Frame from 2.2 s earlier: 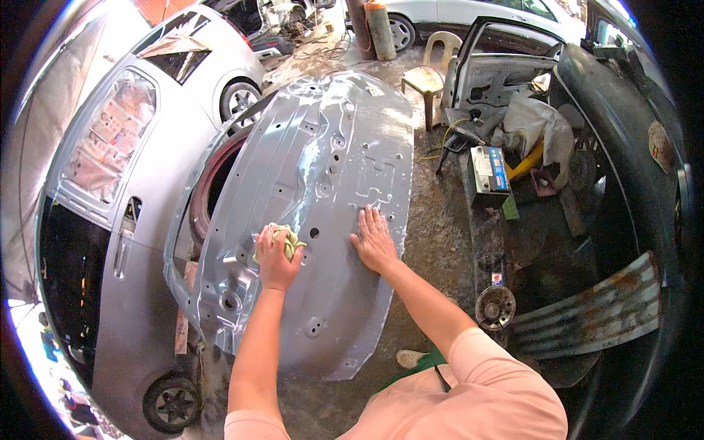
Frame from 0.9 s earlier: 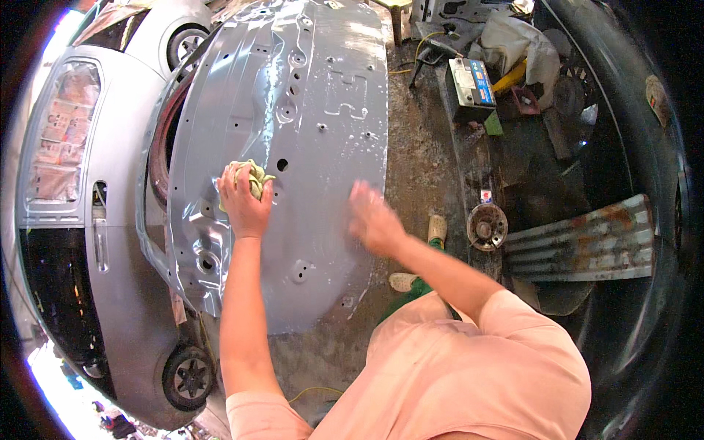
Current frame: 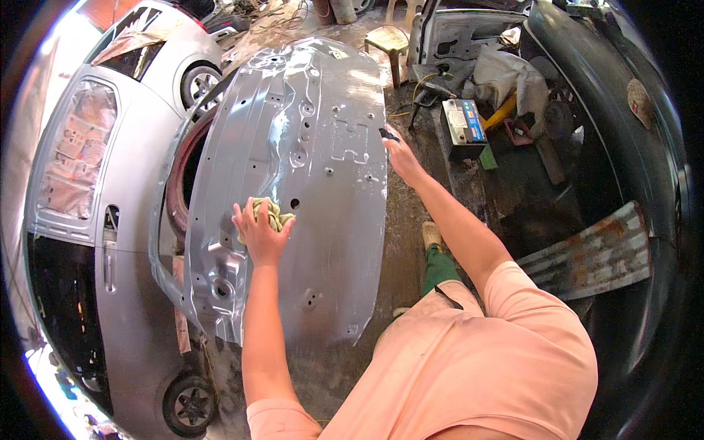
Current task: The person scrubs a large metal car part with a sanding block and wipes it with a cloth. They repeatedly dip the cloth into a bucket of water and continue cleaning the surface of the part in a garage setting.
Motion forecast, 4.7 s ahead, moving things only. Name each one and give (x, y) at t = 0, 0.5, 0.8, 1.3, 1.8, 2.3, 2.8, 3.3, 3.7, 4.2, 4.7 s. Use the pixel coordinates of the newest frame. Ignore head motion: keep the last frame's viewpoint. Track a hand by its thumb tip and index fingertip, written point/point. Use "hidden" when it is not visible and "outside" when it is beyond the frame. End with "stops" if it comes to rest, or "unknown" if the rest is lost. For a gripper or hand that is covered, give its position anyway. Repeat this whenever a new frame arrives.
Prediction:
light green cloth: (269, 216) (266, 196) (324, 90) (309, 87) (274, 126) (273, 124) (273, 127) stops
black sanding pad: (388, 135) (362, 118) (348, 110) (328, 98) (334, 86) (339, 75) (344, 66) (342, 70) hidden hidden hidden
left hand: (287, 220)/(266, 202) (272, 196)/(264, 189) (328, 89)/(323, 92) (311, 93)/(304, 81) (287, 137)/(270, 118) (286, 134)/(270, 117) (286, 137)/(270, 120) stops
right hand: (383, 141)/(383, 130) (338, 115)/(345, 101) (333, 102)/(334, 89) (327, 116)/(318, 99) (319, 99)/(315, 87) (304, 63)/(310, 57) (336, 72)/(343, 66) (338, 81)/(334, 72) (343, 75)/(338, 70) (344, 102)/(335, 89) (343, 109)/(339, 96)

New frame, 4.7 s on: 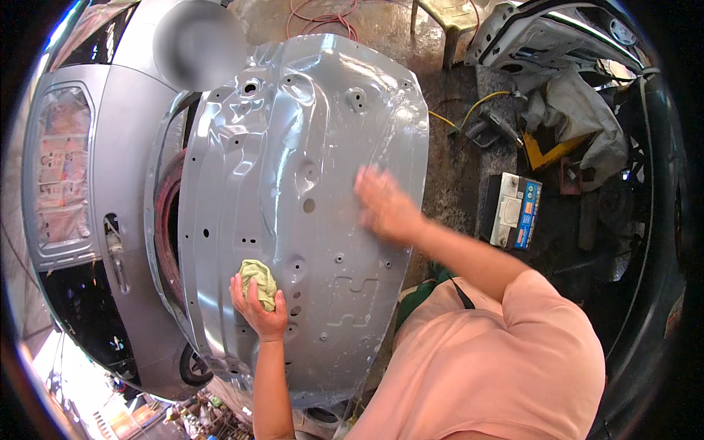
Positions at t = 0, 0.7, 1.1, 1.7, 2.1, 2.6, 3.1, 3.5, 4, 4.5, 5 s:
right hand: (363, 216)/(362, 181) (396, 114)/(414, 95) (389, 182)/(397, 151) (319, 48)/(326, 32) (340, 81)/(341, 55) (303, 56)/(303, 41) (296, 52)/(296, 39) (302, 67)/(297, 49) (315, 148)/(322, 116) (304, 177)/(303, 139) (333, 176)/(331, 142)

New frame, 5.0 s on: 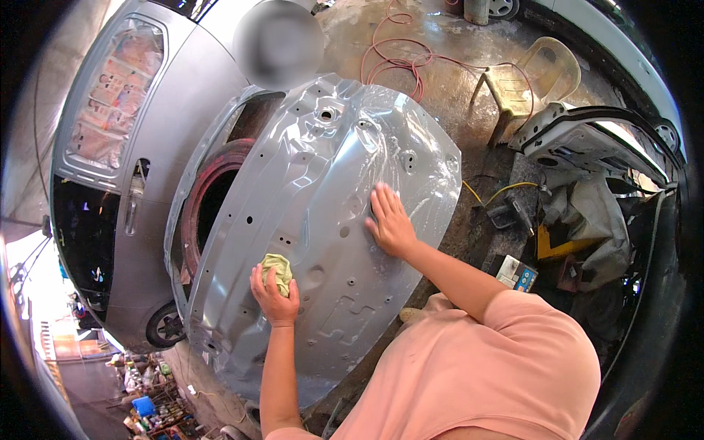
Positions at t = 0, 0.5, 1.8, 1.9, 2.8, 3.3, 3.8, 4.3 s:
black sanding pad: hidden hidden hidden (421, 185) (411, 146) (424, 141) (409, 145) (424, 145)
right hand: (369, 215)/(377, 187) (341, 222)/(348, 190) (395, 197)/(399, 177) (424, 179)/(413, 174) (406, 149)/(406, 135) (414, 144)/(421, 133) (402, 151)/(405, 137) (412, 146)/(416, 137)

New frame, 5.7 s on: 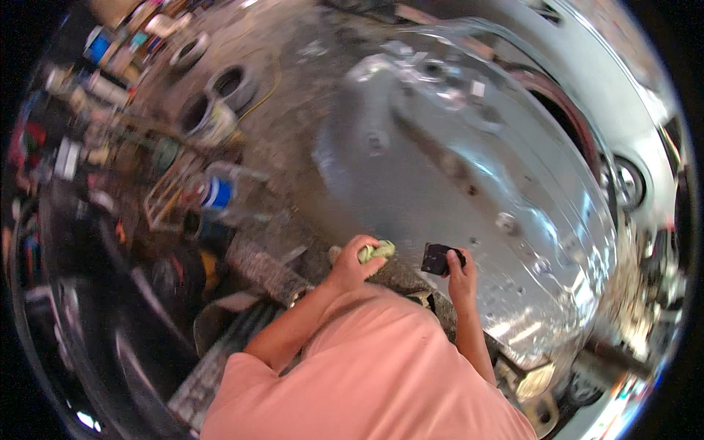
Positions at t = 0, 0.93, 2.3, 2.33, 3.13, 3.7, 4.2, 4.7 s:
light green cloth: (376, 252) (231, 231) (232, 101) (236, 99) (176, 128) (411, 144) (445, 173) (287, 125)
black sanding pad: (441, 260) (286, 159) hidden hidden hidden hidden hidden hidden
left hand: (382, 260)/(376, 247) (229, 223)/(228, 222) (222, 107)/(228, 94) (225, 105)/(233, 95) (196, 106)/(187, 143) (398, 171)/(407, 168) (434, 199)/(467, 168) (296, 110)/(305, 112)
right hand: (451, 252)/(447, 253) (287, 147)/(292, 147) (232, 93)/(232, 96) (234, 91)/(238, 93) (156, 130)/(174, 122) (419, 121)/(439, 126) (484, 154)/(473, 163) (402, 178)/(431, 183)

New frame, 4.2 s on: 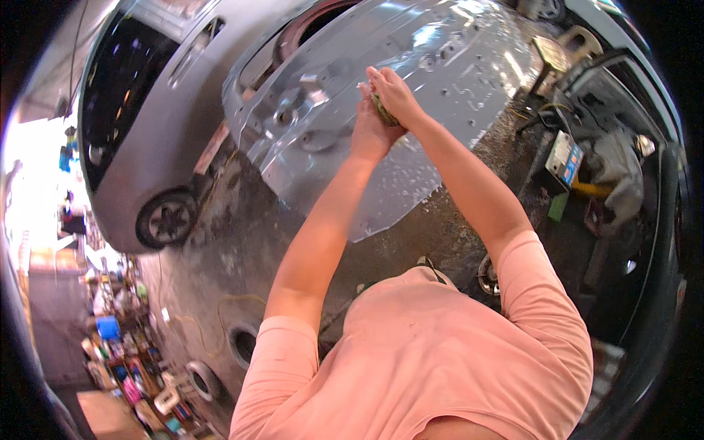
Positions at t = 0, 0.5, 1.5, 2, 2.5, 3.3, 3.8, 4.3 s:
light green cloth: (383, 108) (320, 267) (335, 341) (341, 342) (300, 354) (386, 300) (411, 276) (404, 267)
black sanding pad: hidden hidden hidden (280, 368) (279, 307) (410, 263) (439, 248) (424, 230)
left hand: (405, 119)/(377, 90) (305, 255)/(308, 248) (313, 337)/(321, 329) (313, 336)/(325, 329) (286, 336)/(290, 330) (405, 273)/(402, 276) (429, 244)/(426, 249) (420, 233)/(414, 233)
right hand: (368, 71)/(373, 84) (385, 150)/(389, 126) (283, 366)/(281, 364) (280, 363)/(279, 361) (280, 307)/(285, 303) (414, 268)/(421, 256) (441, 244)/(443, 241) (423, 226)/(425, 226)

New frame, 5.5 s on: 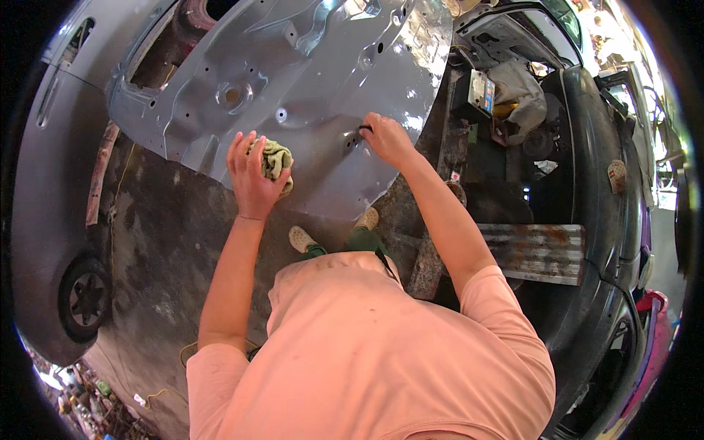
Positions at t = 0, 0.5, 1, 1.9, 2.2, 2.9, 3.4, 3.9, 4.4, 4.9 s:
black sanding pad: (364, 129) (362, 137) (362, 136) (362, 153) (346, 152) (359, 136) (357, 144) (369, 169) (367, 201) (357, 208)
right hand: (362, 132)/(368, 126) (364, 139)/(369, 132) (364, 137)/(368, 133) (358, 153)/(358, 158) (345, 155)/(351, 151) (354, 133)/(358, 135) (354, 142)/(359, 142) (365, 169)/(370, 166) (366, 198)/(370, 198) (354, 203)/(358, 204)

